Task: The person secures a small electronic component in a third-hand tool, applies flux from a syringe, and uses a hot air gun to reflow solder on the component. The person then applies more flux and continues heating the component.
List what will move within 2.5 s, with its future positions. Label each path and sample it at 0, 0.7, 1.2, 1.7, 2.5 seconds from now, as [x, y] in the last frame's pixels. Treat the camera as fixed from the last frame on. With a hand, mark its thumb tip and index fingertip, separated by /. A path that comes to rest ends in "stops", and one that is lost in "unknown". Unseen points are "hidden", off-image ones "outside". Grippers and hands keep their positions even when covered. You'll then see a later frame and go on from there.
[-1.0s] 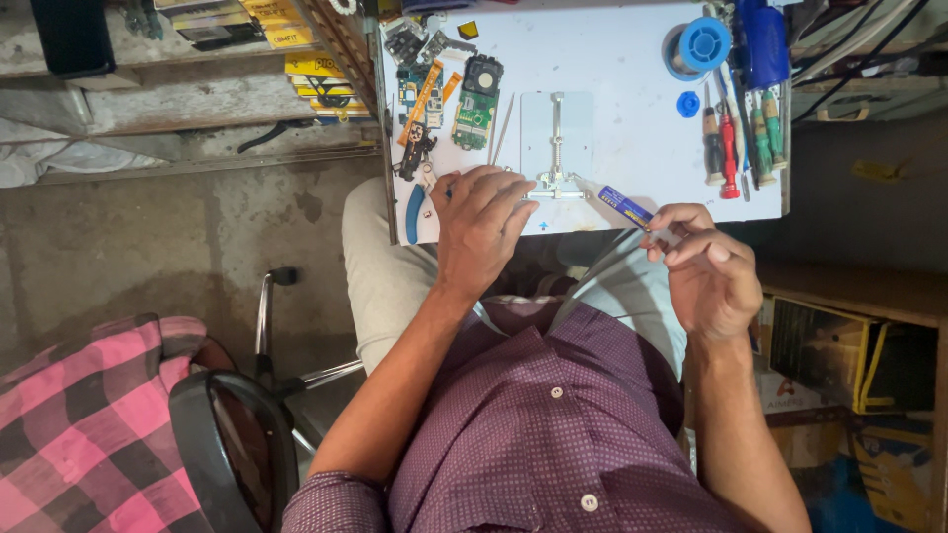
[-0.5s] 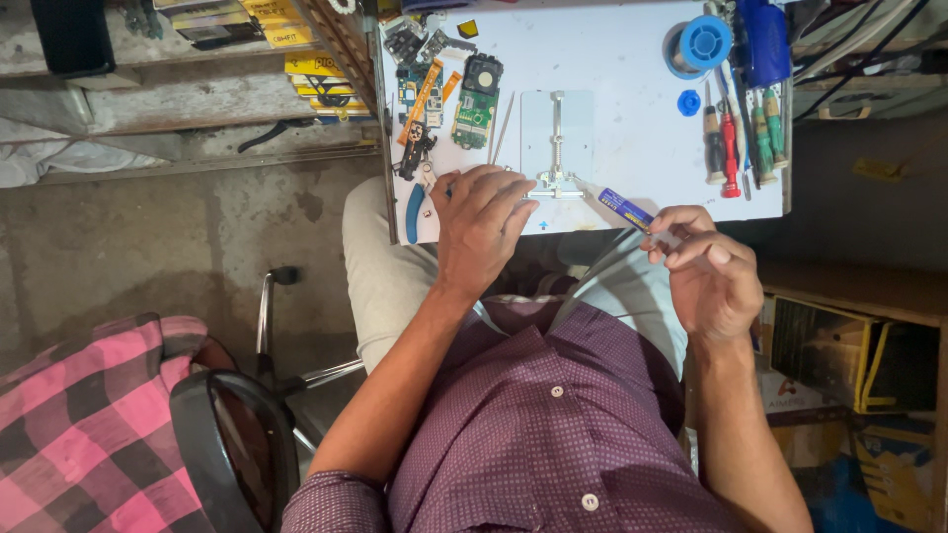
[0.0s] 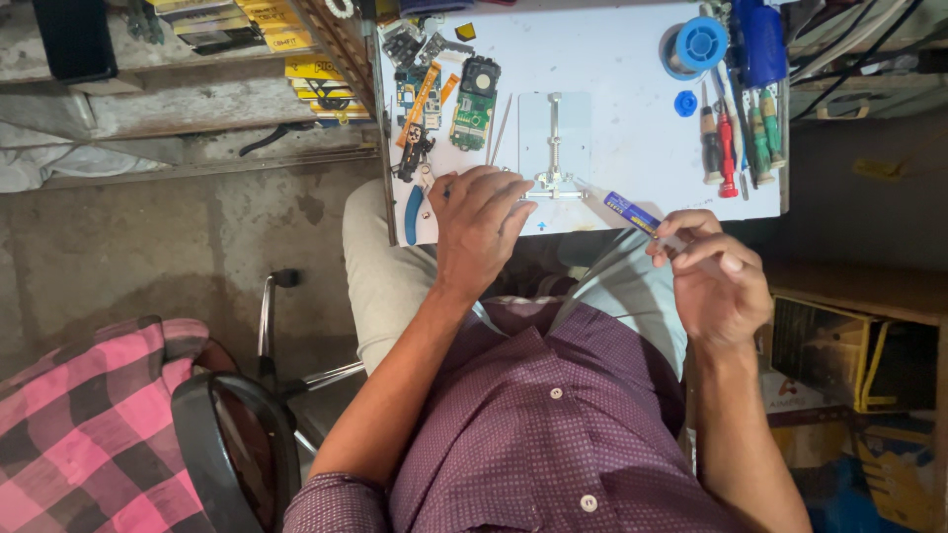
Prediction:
flux syringe with blue label: [631, 213] [659, 164] [661, 134] [653, 123] [645, 110]
clear syringe plunger: [675, 244] [681, 227] [671, 207] [667, 208] [667, 132]
left hand: [535, 208]/[527, 182] [661, 167]/[661, 184] [668, 137]/[657, 153] [660, 119]/[649, 128] [649, 140]/[633, 128]
right hand: [732, 263]/[680, 271] [675, 252]/[703, 191] [654, 222]/[705, 155] [657, 229]/[679, 184] [681, 164]/[689, 111]

